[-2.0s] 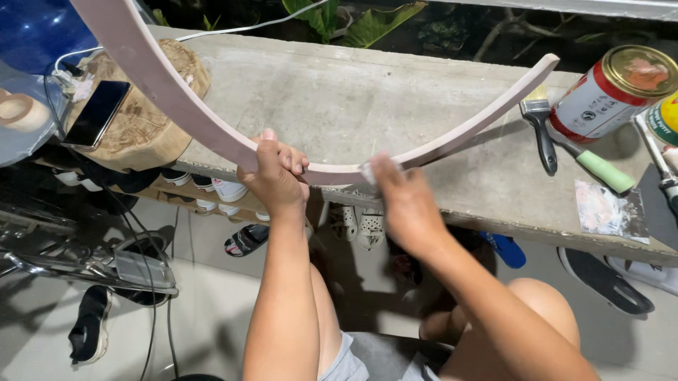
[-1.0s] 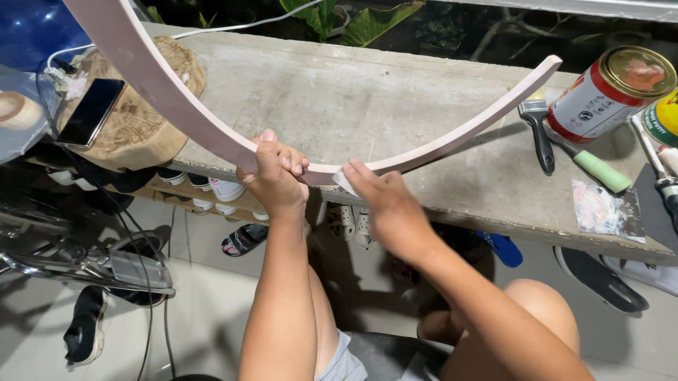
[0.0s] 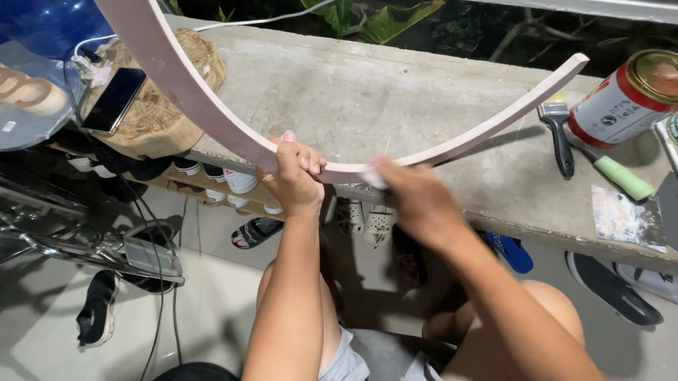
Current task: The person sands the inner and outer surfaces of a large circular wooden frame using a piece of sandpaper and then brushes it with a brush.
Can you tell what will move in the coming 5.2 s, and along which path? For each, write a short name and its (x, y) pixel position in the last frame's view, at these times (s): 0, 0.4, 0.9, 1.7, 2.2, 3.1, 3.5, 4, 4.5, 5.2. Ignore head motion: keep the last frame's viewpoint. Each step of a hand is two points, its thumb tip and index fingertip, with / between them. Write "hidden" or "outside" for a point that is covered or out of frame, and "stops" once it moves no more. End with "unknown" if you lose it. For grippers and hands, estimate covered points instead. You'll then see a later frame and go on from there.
large curved pink wooden frame: (233, 135) (233, 136) (232, 137) (240, 137) (245, 137) (254, 134) (252, 129) (248, 130) (239, 130) (238, 191)
small gray piece of sandpaper: (373, 177) (359, 178) (370, 180) (389, 169) (416, 168) (438, 162) (517, 130) (530, 137) (445, 154) (369, 180)
left hand: (288, 134)/(292, 157) (287, 133)/(291, 154) (286, 134)/(290, 157) (297, 138)/(301, 160) (299, 137)/(301, 155) (304, 131)/(308, 154) (299, 128)/(304, 151) (299, 131)/(300, 152) (300, 139)/(298, 155) (148, 78)/(180, 119)
right hand: (407, 195)/(373, 168) (391, 211)/(360, 165) (409, 213)/(369, 168) (417, 196)/(388, 164) (441, 206)/(417, 160) (445, 156)/(437, 154) (532, 136)/(530, 116) (494, 158)/(472, 128) (466, 177)/(455, 137) (388, 194)/(372, 171)

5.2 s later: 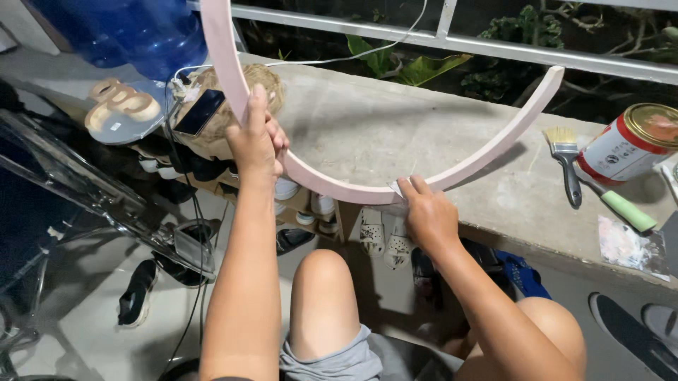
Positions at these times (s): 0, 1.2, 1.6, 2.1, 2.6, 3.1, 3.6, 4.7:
large curved pink wooden frame: (301, 175) (369, 175) (371, 171) (372, 172) (373, 172) (373, 174) stops
small gray piece of sandpaper: (398, 188) (413, 190) (411, 181) (410, 180) (409, 180) (406, 182) hidden (404, 185)
left hand: (260, 88)/(271, 119) (338, 135)/(344, 155) (341, 132)/(348, 153) (343, 133)/(348, 154) stops
right hand: (413, 200)/(401, 181) (438, 212)/(415, 180) (428, 208)/(413, 169) (428, 211)/(414, 169) (429, 215)/(409, 170) (411, 211)/(408, 173) (415, 187)/(394, 168) (429, 219)/(406, 175)

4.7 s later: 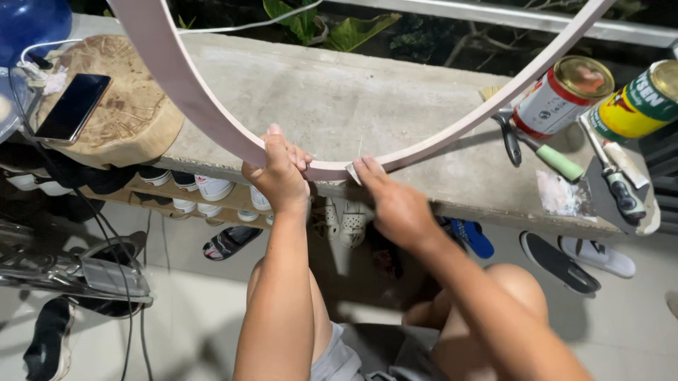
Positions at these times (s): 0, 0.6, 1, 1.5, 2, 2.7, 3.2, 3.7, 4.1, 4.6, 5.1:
small gray piece of sandpaper: (354, 171) (394, 164) (465, 148) (456, 155) (470, 136) (424, 151) (392, 178) (391, 167) (379, 172) (416, 152) (401, 158)
right hand: (386, 206)/(354, 160) (429, 171)/(404, 149) (459, 165)/(457, 156) (487, 142)/(448, 139) (474, 132)/(454, 138) (433, 167)/(424, 137) (392, 192)/(396, 165) (396, 183)/(388, 154) (394, 192)/(376, 160) (426, 167)/(416, 144) (404, 176)/(394, 150)

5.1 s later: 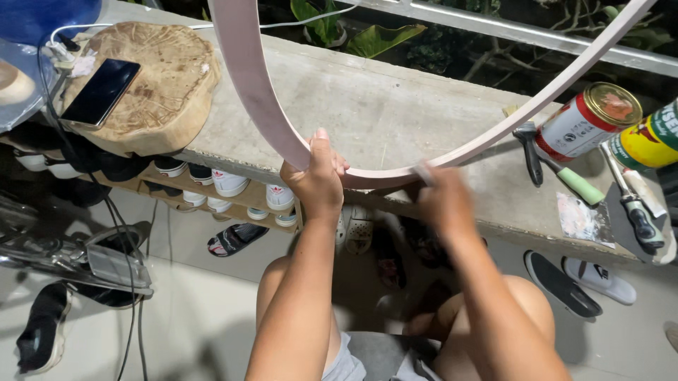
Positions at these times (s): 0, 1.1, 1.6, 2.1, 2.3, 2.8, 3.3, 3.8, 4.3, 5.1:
small gray piece of sandpaper: (425, 173) (427, 172) (386, 185) (387, 181) (404, 176) (366, 184) (407, 175) (398, 177) (357, 185) (384, 179)
left hand: (320, 133)/(331, 156) (321, 136)/(335, 160) (321, 135)/(334, 159) (317, 139)/(324, 163) (319, 139)/(324, 160) (314, 140)/(320, 163) (315, 139)/(321, 161) (312, 139)/(319, 164) (314, 144)/(318, 166) (312, 148)/(322, 173)
right hand: (426, 190)/(418, 163) (436, 187)/(429, 162) (402, 201)/(393, 175) (409, 193)/(392, 177) (416, 194)/(411, 172) (378, 212)/(369, 177) (419, 198)/(416, 168) (408, 202)/(402, 173) (374, 212)/(359, 175) (407, 185)/(391, 180)

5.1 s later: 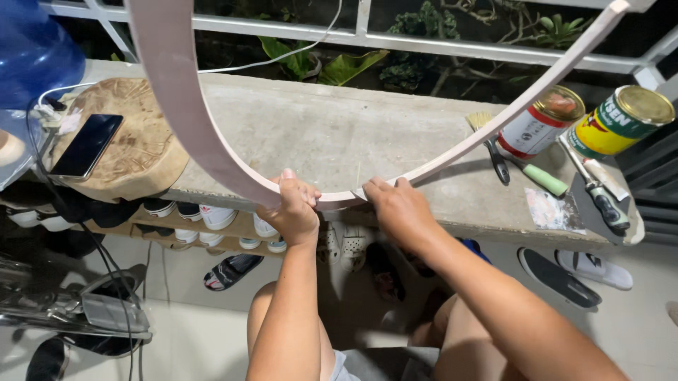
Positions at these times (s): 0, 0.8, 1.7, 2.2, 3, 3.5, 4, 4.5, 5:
large curved pink wooden frame: (327, 201) (327, 196) (301, 207) (298, 208) (299, 215) (303, 224) (301, 236) (304, 226) (305, 227)
small gray piece of sandpaper: (360, 193) (399, 186) (386, 201) (419, 182) (434, 173) (392, 202) (423, 185) (437, 170) (398, 201)
left hand: (285, 173)/(297, 195) (285, 166)/(293, 187) (252, 150)/(268, 175) (248, 153)/(263, 180) (255, 162)/(275, 185) (264, 164)/(276, 185) (254, 172)/(263, 212) (266, 170)/(282, 196) (267, 173)/(283, 200)
right hand: (381, 196)/(367, 193) (405, 207)/(403, 176) (403, 210)/(388, 188) (420, 209)/(400, 182) (450, 186)/(438, 160) (415, 228)/(393, 189) (445, 193)/(423, 168) (436, 193)/(423, 166) (423, 212)/(396, 191)

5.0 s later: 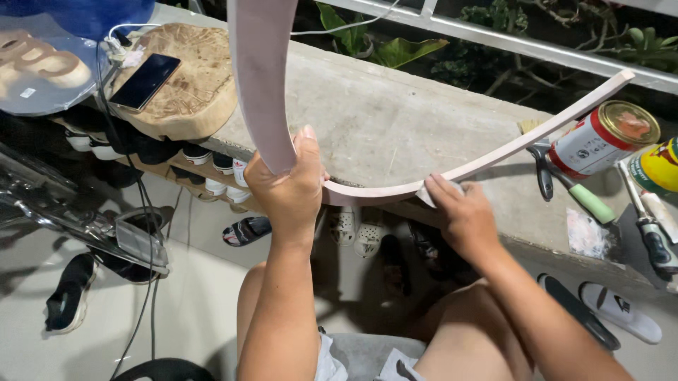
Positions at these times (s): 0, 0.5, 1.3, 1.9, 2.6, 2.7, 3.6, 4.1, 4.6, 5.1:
large curved pink wooden frame: (334, 194) (338, 192) (342, 191) (337, 194) (327, 189) (326, 189) (318, 188) (317, 190) (315, 189) (366, 180)
small gray piece of sandpaper: (427, 195) (493, 160) (492, 157) (463, 174) (465, 168) (461, 166) (455, 176) (433, 183) (429, 192) (452, 174)
left hand: (308, 134)/(318, 163) (311, 132)/(321, 166) (315, 131)/(328, 160) (308, 133)/(321, 168) (295, 129)/(308, 157) (291, 127)/(305, 155) (281, 129)/(295, 149) (281, 129)/(288, 143) (283, 128)/(289, 145) (332, 136)/(341, 161)
right hand: (450, 211)/(427, 184) (513, 173)/(498, 146) (511, 174)/(495, 144) (482, 190)/(463, 156) (483, 175)/(466, 153) (464, 192)/(448, 165) (464, 199)/(449, 165) (429, 158)/(446, 173) (458, 200)/(444, 165) (463, 194)/(456, 159)

